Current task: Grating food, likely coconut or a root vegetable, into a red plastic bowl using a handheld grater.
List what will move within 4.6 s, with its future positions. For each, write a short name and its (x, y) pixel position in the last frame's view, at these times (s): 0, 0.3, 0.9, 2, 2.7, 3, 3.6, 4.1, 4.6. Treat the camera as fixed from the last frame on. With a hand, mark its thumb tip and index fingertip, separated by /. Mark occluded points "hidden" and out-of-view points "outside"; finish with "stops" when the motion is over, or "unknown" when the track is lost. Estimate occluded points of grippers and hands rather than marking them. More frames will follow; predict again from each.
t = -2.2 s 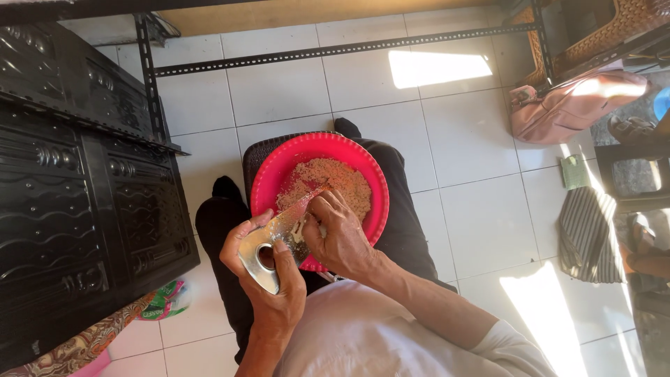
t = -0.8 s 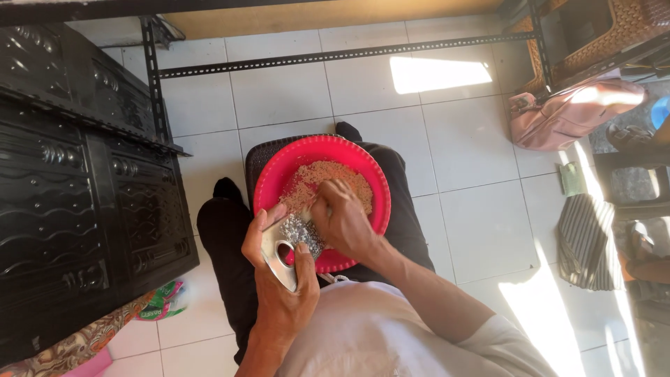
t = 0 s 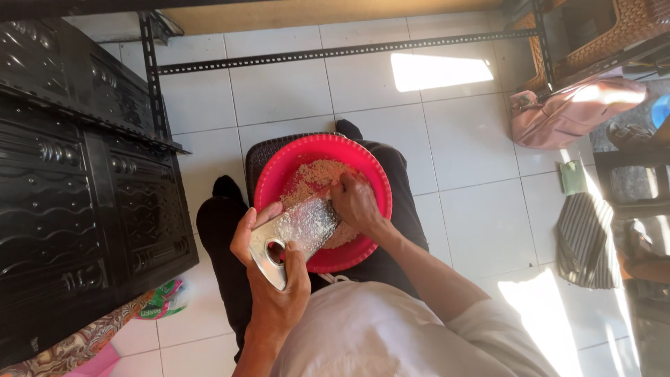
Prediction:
metal hand grater: (295, 232) (287, 239) (284, 230) (282, 226) (283, 237) (291, 233) (297, 233) (294, 235) (285, 240)
white piece of food: (334, 203) (307, 225) (304, 232) (309, 226) (305, 221) (327, 203) (334, 201) (321, 204) (298, 220)
right hand: (339, 184)/(340, 191) (322, 208)/(320, 210) (319, 219)/(320, 220) (328, 214)/(329, 215) (320, 206)/(320, 206) (335, 185)/(339, 191) (339, 184)/(342, 192) (332, 188)/(332, 193) (313, 205)/(313, 204)

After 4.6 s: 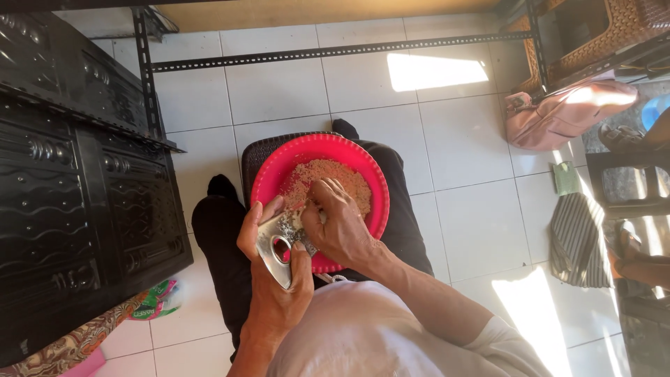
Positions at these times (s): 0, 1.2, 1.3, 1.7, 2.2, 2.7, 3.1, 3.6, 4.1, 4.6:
metal hand grater: (286, 239) (290, 230) (289, 227) (286, 221) (286, 220) (289, 225) (282, 231) (286, 232) (291, 232) (293, 230)
white piece of food: (298, 220) (321, 212) (313, 221) (331, 210) (336, 206) (331, 206) (304, 218) (310, 208) (323, 199) (326, 200)
left hand: (295, 248)/(256, 207) (290, 240)/(256, 197) (290, 240)/(257, 195) (280, 230)/(245, 195) (277, 232)/(243, 198) (285, 235)/(251, 202) (291, 241)/(256, 202) stops
right hand: (314, 205)/(314, 204) (337, 196)/(339, 203) (329, 205)/(332, 209) (340, 202)/(346, 208) (345, 201)/(349, 203) (342, 190)/(345, 196) (318, 207)/(319, 208) (326, 193)/(330, 201) (333, 183)/(337, 189) (334, 180)/(331, 192)

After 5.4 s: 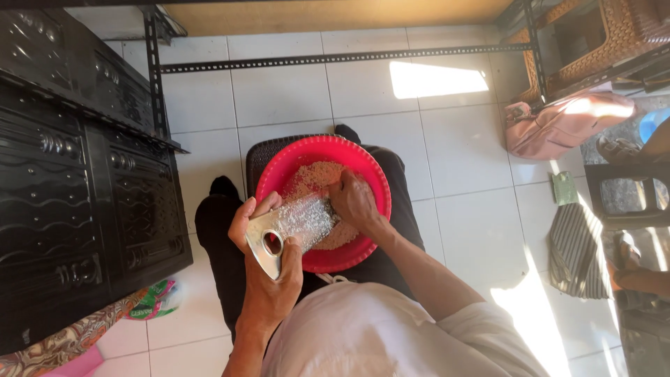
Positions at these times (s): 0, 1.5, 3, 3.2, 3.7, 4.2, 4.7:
metal hand grater: (291, 226) (313, 234) (307, 221) (304, 220) (297, 226) (300, 227) (305, 227)
white piece of food: (331, 200) (327, 214) (331, 219) (319, 228) (307, 225) (314, 215) (323, 203)
left hand: (291, 240)/(251, 202) (330, 239)/(303, 208) (277, 223)/(276, 208) (279, 223)/(277, 206) (285, 225)/(278, 201) (284, 239)/(281, 201) (290, 242)/(288, 202)
right hand: (339, 183)/(343, 190) (319, 208)/(326, 208) (344, 206)/(347, 208) (331, 215)/(334, 216) (321, 210)/(323, 212) (327, 200)/(329, 204) (335, 189)/(337, 192)

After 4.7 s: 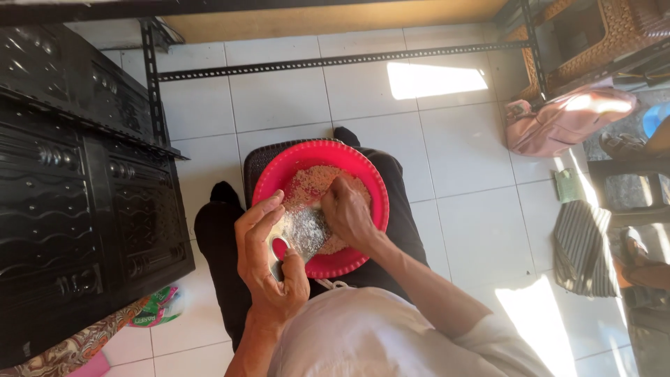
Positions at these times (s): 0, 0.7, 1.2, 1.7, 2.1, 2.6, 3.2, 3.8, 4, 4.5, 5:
metal hand grater: (297, 234) (311, 232) (301, 215) (292, 212) (303, 221) (296, 221) (304, 223) (297, 229) (292, 232) (296, 229) (302, 231)
white piece of food: (318, 206) (327, 201) (353, 217) (351, 199) (348, 207) (327, 222) (356, 194) (324, 204) (302, 219) (314, 220) (340, 196)
left hand: (283, 249)/(278, 209) (313, 245)/(294, 202) (253, 223)/(258, 217) (220, 201)/(236, 212) (286, 232)/(268, 228) (287, 235)/(283, 200) (296, 244)/(262, 181) (289, 246)/(260, 187) (292, 246)/(260, 186) (297, 246)/(259, 187) (285, 256)/(260, 195)
right hand: (330, 192)/(333, 195) (330, 190)/(339, 197) (351, 209)/(354, 208) (353, 202)/(356, 201) (351, 212)/(351, 204) (336, 226)/(324, 214) (358, 200)/(351, 184) (330, 211)/(321, 188) (322, 237)/(305, 206) (329, 235)/(317, 206) (349, 204)/(342, 192)

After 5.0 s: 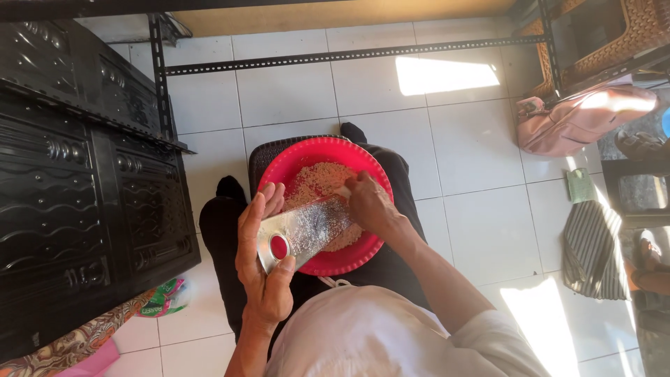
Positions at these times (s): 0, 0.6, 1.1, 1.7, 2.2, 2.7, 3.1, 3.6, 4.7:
metal hand grater: (303, 229) (302, 229) (301, 229) (307, 239) (291, 238) (277, 239) (279, 221) (269, 220) (285, 231)
white piece of food: (343, 193) (342, 198) (335, 207) (339, 195) (333, 197) (356, 192) (360, 191) (367, 189) (314, 205)
left hand: (285, 254)/(260, 193) (278, 246)/(271, 203) (287, 230)/(264, 199) (289, 266)/(296, 255) (265, 248)/(255, 231) (248, 259)/(246, 244) (256, 234)/(256, 218) (243, 239)/(243, 225) (262, 230)/(249, 216)
right hand: (352, 201)/(346, 189) (348, 206)/(346, 194) (345, 217)/(338, 200) (353, 198)/(334, 191) (343, 202)/(324, 194) (353, 194)/(352, 183) (357, 193)/(356, 181) (363, 190)/(362, 179) (318, 198)/(318, 196)

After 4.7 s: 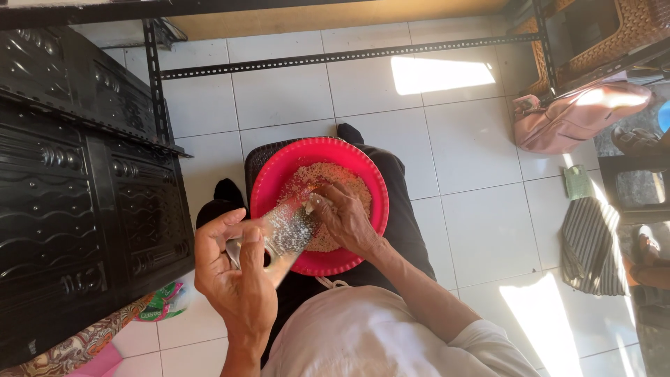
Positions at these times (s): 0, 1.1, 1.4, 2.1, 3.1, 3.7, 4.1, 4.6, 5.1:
metal hand grater: (281, 232) (286, 227) (293, 222) (302, 222) stops
white piece of food: (311, 206) (309, 219) (318, 200) (323, 200) (322, 216) (320, 212) (326, 202) stops
left hand: (257, 231)/(245, 217) (265, 211)/(271, 204) (275, 212)/(274, 210) (289, 205)/(289, 204) (296, 201)/(291, 209) (293, 199)/(290, 207) stops
right hand: (314, 200)/(315, 197) (305, 216)/(302, 207) (321, 193)/(324, 194) (324, 195)/(325, 187) (316, 214)/(315, 208) (312, 210)/(314, 205) (322, 197)/(325, 194) stops

